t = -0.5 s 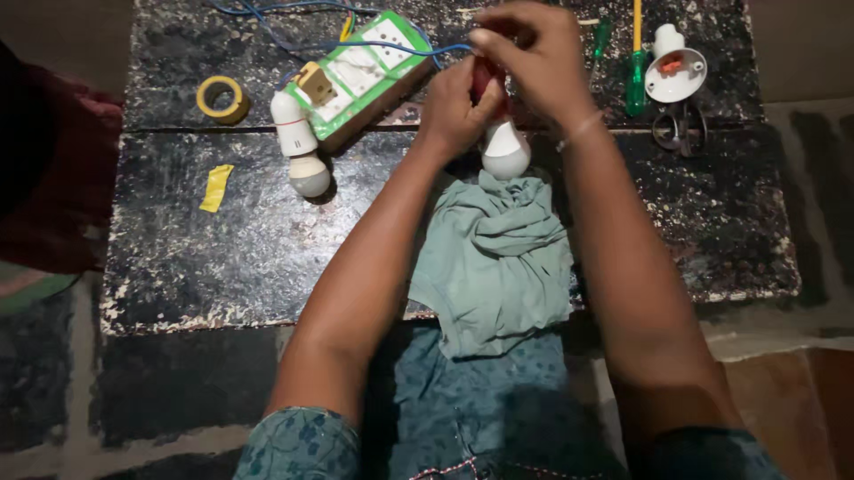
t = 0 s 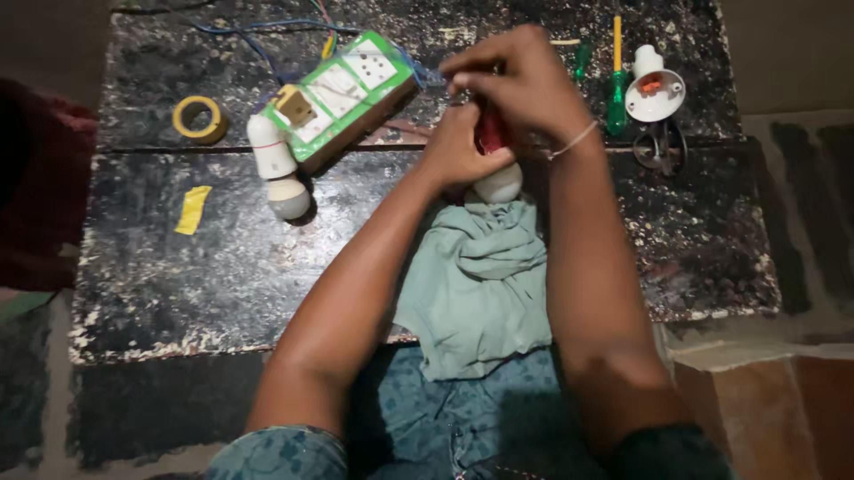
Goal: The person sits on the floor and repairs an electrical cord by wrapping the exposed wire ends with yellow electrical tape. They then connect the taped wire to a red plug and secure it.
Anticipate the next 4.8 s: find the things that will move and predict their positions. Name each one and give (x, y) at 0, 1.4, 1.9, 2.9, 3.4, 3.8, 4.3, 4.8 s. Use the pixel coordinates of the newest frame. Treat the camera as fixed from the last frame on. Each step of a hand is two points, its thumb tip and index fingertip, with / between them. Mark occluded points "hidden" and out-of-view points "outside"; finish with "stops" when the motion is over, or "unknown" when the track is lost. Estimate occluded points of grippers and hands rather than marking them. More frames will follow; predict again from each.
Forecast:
red bulb holder with white bulb: (494, 144) (465, 85) (463, 87) (464, 75) stops
blue electrical wire: (416, 69) (672, 61) (657, 50) (677, 100) (678, 111) (678, 129) (677, 109) (656, 153)
left hand: (514, 150)/(499, 116) (488, 79)/(473, 66) (490, 75)/(471, 67) (489, 80)/(465, 56) (489, 75)/(464, 58) (487, 78)/(465, 59) (485, 84)/(466, 57) (481, 86)/(465, 60)
right hand: (464, 80)/(447, 63) (546, 40)/(542, 36) (532, 57)/(532, 48) (520, 63)/(532, 59) (517, 65)/(530, 61) (511, 68)/(524, 64) (512, 65)/(523, 62) (506, 67)/(515, 68)

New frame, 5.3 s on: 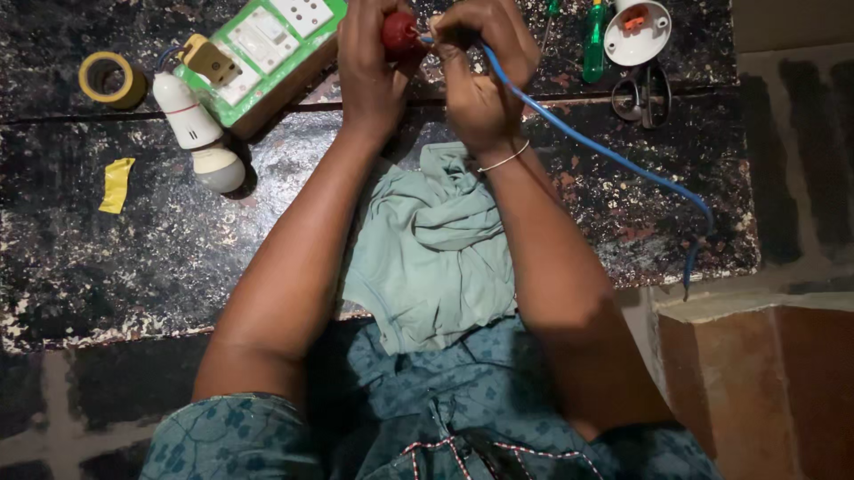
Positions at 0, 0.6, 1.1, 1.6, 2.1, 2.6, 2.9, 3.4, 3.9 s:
red bulb holder with white bulb: (399, 33) (401, 35) (402, 37) (403, 34) (401, 31) (402, 32) (405, 34) (417, 39) (349, 31)
blue electrical wire: (600, 151) (620, 114) (626, 108) (622, 95) (620, 71) (571, 156) (584, 104) (602, 34) hidden
left hand: (424, 45)/(399, 13) (428, 42)/(401, 15) (429, 43)/(401, 15) (427, 45)/(401, 11) (427, 40)/(402, 11) (423, 36)/(401, 10) (429, 44)/(407, 1) (450, 55)/(424, 3) outside
right hand: (441, 25)/(444, 23) (444, 22)/(447, 22) (445, 23)/(452, 22) (444, 18)/(452, 13) (449, 12)/(454, 6) (450, 31)/(444, 18) (440, 13)/(455, 8) outside outside

